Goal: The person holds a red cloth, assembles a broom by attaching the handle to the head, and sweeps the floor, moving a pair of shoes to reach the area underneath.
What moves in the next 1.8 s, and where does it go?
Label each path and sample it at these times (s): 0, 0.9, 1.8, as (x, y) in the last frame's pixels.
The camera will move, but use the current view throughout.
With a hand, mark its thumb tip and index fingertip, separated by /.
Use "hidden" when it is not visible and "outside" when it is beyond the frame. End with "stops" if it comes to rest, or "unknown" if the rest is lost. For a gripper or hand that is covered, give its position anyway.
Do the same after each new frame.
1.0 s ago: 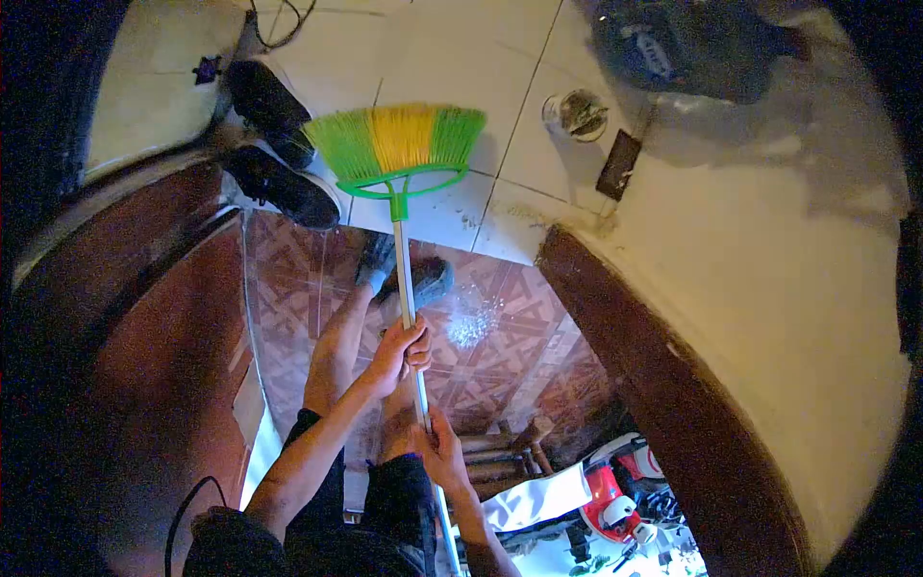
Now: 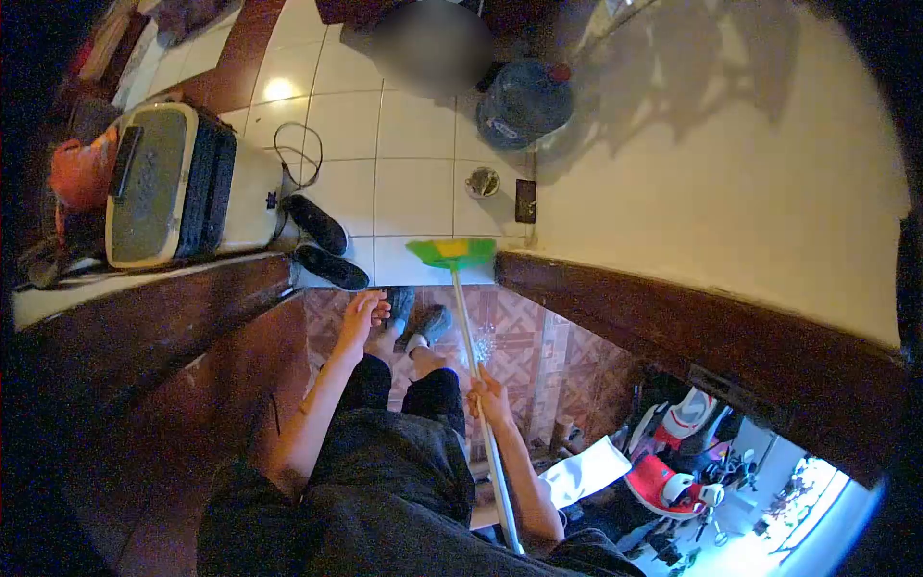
green and yellow broom: (459, 293) (482, 279) (474, 338)
left hand: (374, 297)/(382, 297) (394, 283)/(404, 285) (384, 316)/(392, 317)
right hand: (475, 376)/(477, 362) (476, 314)/(472, 322) (469, 365)/(467, 374)

